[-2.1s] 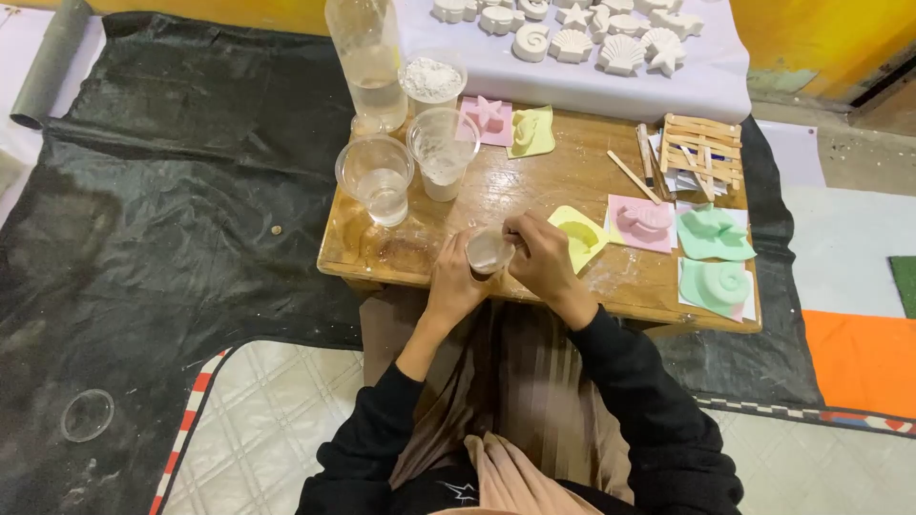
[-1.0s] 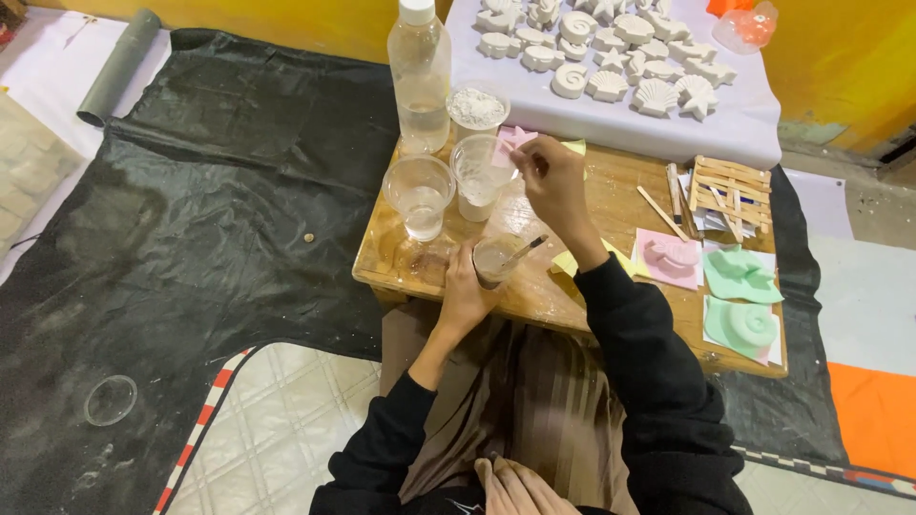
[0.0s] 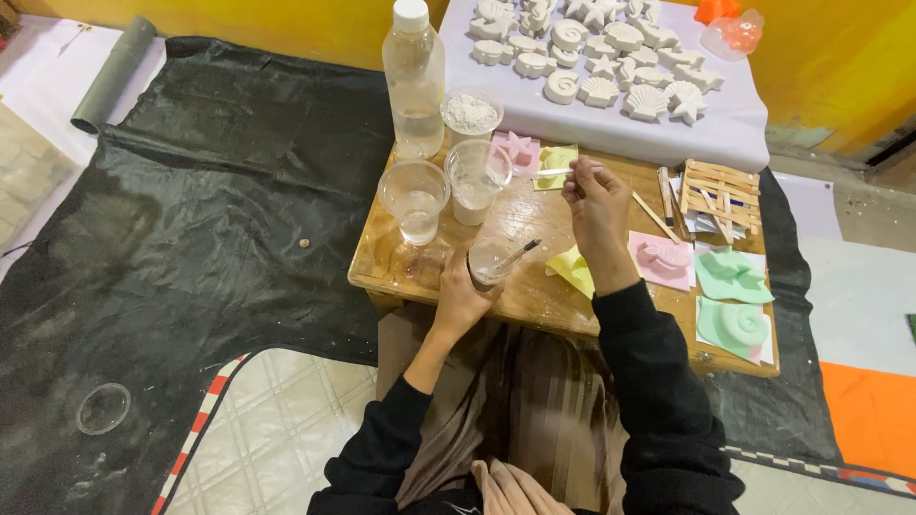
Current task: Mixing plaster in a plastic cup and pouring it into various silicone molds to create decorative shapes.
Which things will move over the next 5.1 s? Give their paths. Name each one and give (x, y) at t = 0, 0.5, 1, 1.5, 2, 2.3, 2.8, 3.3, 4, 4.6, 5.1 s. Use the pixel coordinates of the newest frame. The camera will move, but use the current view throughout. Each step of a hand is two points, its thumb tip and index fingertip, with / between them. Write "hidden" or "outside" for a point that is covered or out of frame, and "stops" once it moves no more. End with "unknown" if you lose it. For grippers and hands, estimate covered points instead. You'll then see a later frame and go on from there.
small plastic mixing cup: (490, 265) (490, 262) (494, 267) (508, 276) (515, 280) (516, 280) (520, 286) (526, 285) (536, 282) stops
dark-tipped stirring stick: (515, 256) (515, 256) (515, 256) (535, 267) (531, 276) (532, 277) (547, 272) (559, 272) stops
small white plastic spoon: (541, 173) (522, 246) (521, 150) hidden hidden hidden hidden hidden hidden hidden hidden
clear plastic cup of water: (415, 203) (415, 203) (415, 203) (415, 203) (415, 203) (415, 203) (415, 203) (412, 199) (468, 258) (492, 267) (497, 266)
left hand: (502, 283)/(480, 241) (502, 285)/(479, 243) (504, 289)/(485, 251) (515, 304)/(506, 255) (520, 313)/(511, 257) (524, 311)/(511, 256) (531, 316)/(506, 257) (442, 220)/(390, 181) (477, 297)/(473, 254) (491, 306)/(495, 246) (505, 316)/(495, 250)
right hand: (582, 158)/(574, 165) (542, 233)/(535, 248) (555, 145)/(547, 149) (540, 262)/(545, 237) (539, 264)/(531, 274) (542, 261)/(533, 270) (554, 260)/(551, 256) (514, 291)/(509, 275) (463, 319)/(490, 270) (467, 330)/(504, 287) (468, 328)/(511, 285)

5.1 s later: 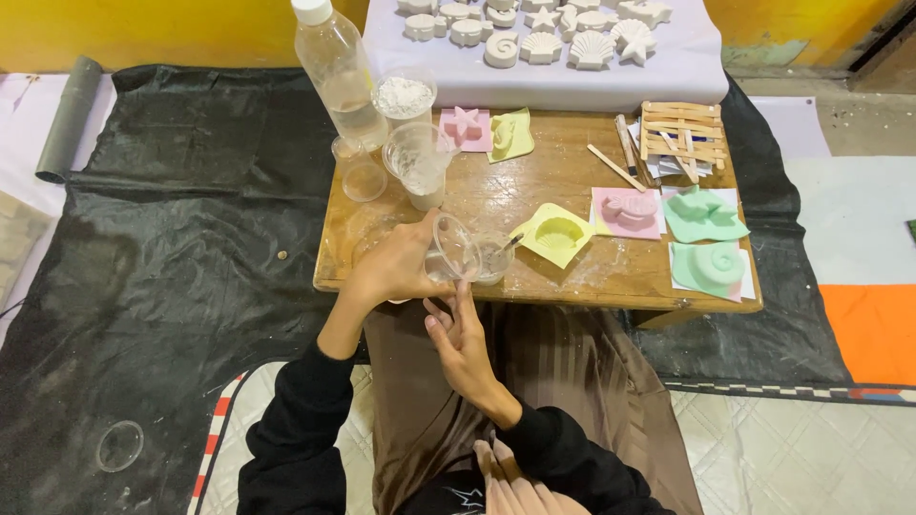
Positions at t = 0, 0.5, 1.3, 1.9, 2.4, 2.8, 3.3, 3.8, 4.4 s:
dark-tipped stirring stick: (508, 248) (508, 248) (508, 248) (500, 247) (506, 246) (485, 260) (493, 262) (488, 252) (485, 251)
clear plastic cup of water: (448, 250) (452, 250) (353, 210) (353, 198) stops
left hand: (462, 300)/(444, 234) (456, 298)/(446, 229) (386, 223)/(337, 178) (400, 247)/(331, 235) (508, 284)/(474, 232) (504, 285)/(472, 233) (502, 282)/(471, 233) (502, 282)/(471, 236) (500, 286)/(473, 244)
right hand: (429, 317)/(466, 266) (428, 318)/(467, 267) (525, 242)/(551, 210) (502, 243)/(501, 238) (515, 239)/(507, 244) (483, 248)/(485, 256) (520, 247)/(505, 253) (503, 242)/(486, 247) (496, 239)/(479, 246)

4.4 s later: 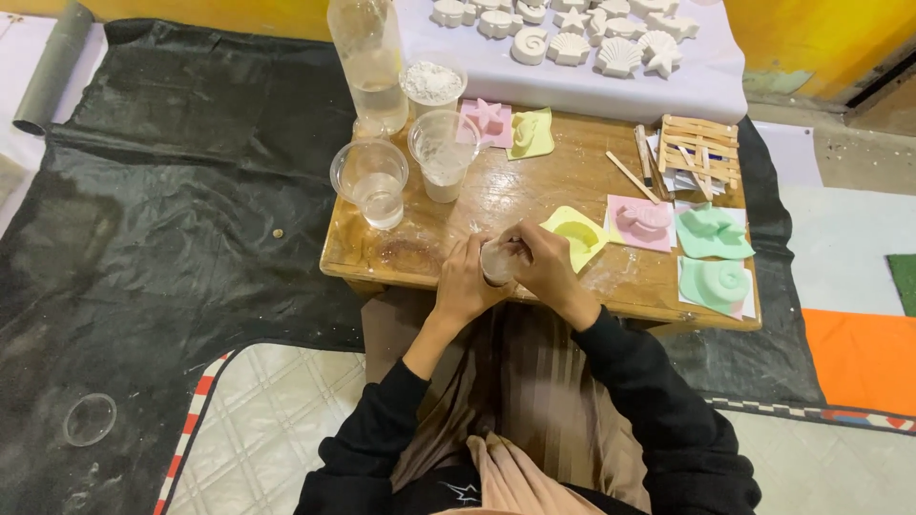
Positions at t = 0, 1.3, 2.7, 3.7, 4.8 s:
right hand: (517, 239)/(501, 244) (521, 237)/(506, 242) (524, 242)/(519, 250) (522, 233)/(517, 242) (526, 242)/(520, 249)

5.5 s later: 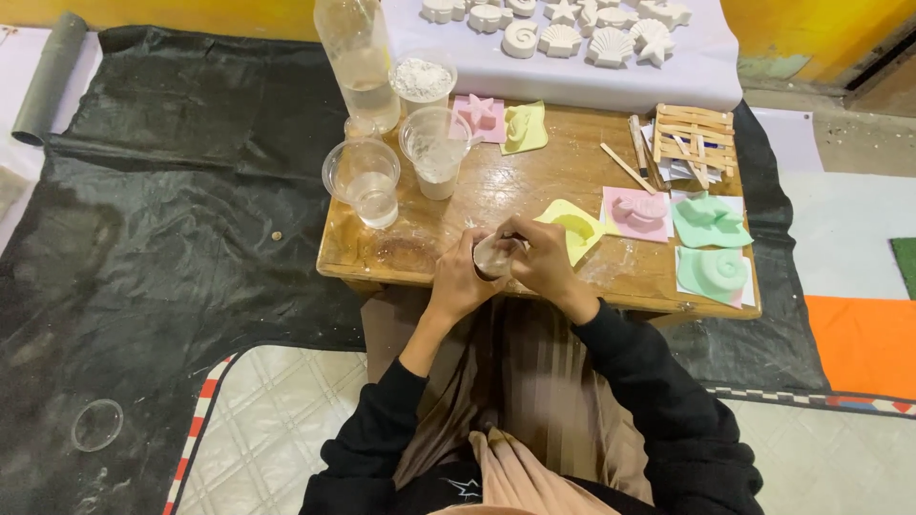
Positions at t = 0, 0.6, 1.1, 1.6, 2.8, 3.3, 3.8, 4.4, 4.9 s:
left hand: (509, 280)/(490, 237) (511, 281)/(489, 239) (509, 283)/(489, 238) (512, 283)/(490, 239) (511, 283)/(489, 239) (510, 284)/(490, 240) (511, 285)/(490, 240) (506, 286)/(490, 241) (515, 298)/(505, 248)
right hand: (503, 236)/(501, 244) (505, 233)/(496, 243) (502, 234)/(492, 240) (506, 237)/(502, 246) (511, 229)/(498, 234) (513, 231)/(500, 232) (511, 227)/(503, 231) (523, 225)/(514, 232) (537, 219)/(523, 227)

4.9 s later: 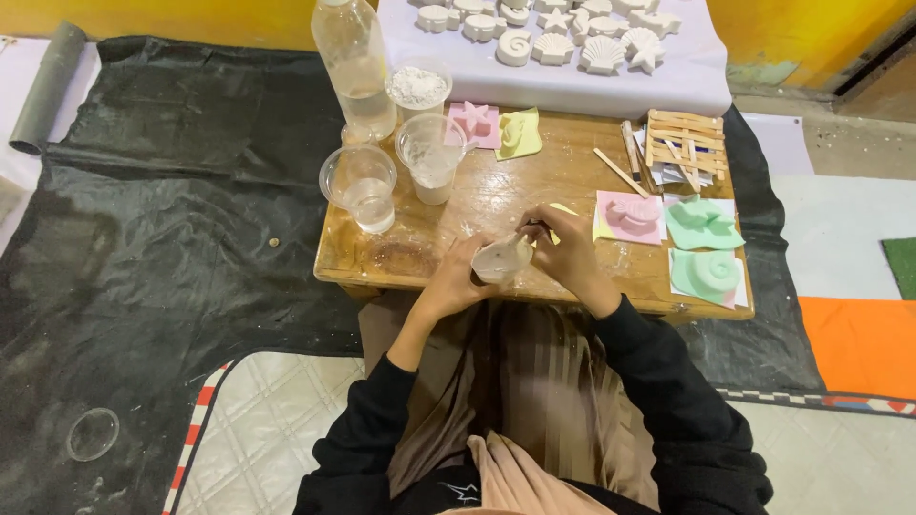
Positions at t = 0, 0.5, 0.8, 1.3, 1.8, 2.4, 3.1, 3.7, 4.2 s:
dark-tipped stirring stick: (514, 243) (524, 251) (521, 249) (518, 268) (517, 280) (531, 265) (529, 257) (536, 257) (532, 269)
left hand: (511, 298)/(500, 250) (514, 294)/(496, 255) (518, 293)/(498, 255) (514, 289)/(498, 258) (518, 274)/(502, 253) (522, 260)/(501, 234) (530, 264)/(505, 230) (539, 258)/(511, 220) (549, 267)/(526, 227)
right hand: (531, 220)/(518, 228) (535, 230)/(527, 237) (522, 235)/(514, 242) (513, 251)/(500, 262) (524, 266)/(510, 282) (545, 251)/(530, 257) (535, 251)/(526, 249) (547, 267)/(540, 266) (546, 271)/(528, 279)

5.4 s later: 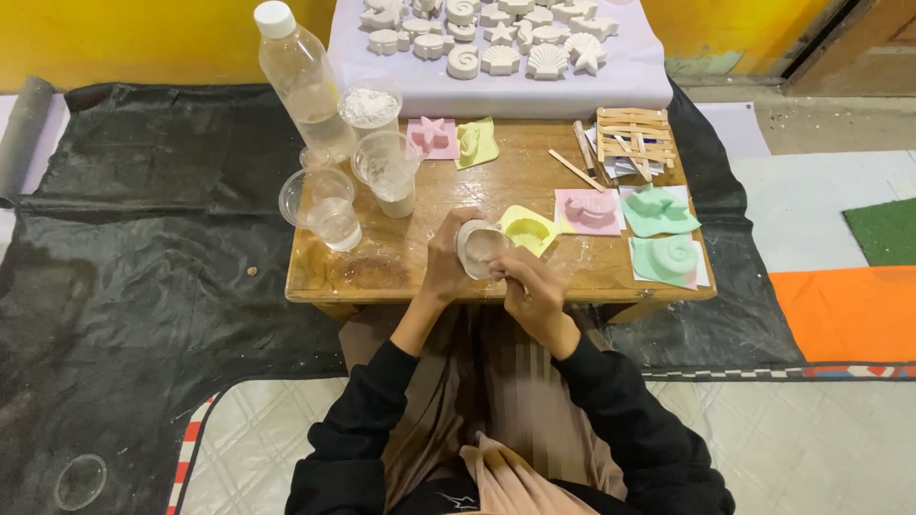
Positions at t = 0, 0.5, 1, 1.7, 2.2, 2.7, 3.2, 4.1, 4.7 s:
small plastic mixing cup: (482, 250) (472, 251) (468, 259) (481, 253) (487, 248) (474, 265) (470, 266) (472, 269) (479, 261)
dark-tipped stirring stick: (491, 263) (490, 263) (484, 274) (497, 257) (510, 251) (490, 263) (487, 261) (481, 276) (494, 253)
left hand: (508, 257)/(483, 218) (492, 249)/(467, 225) (495, 270)/(466, 232) (508, 259)/(482, 223) (518, 258)/(493, 218) (498, 282)/(478, 242) (494, 274)/(477, 239) (501, 278)/(481, 238) (506, 260)/(489, 232)
right hand: (502, 255)/(487, 268) (502, 263)/(499, 264) (480, 275)/(477, 272) (509, 260)/(500, 261) (523, 249)/(514, 249) (502, 251)/(487, 262) (497, 257)/(492, 258) (490, 273)/(472, 282) (515, 251)/(495, 262)

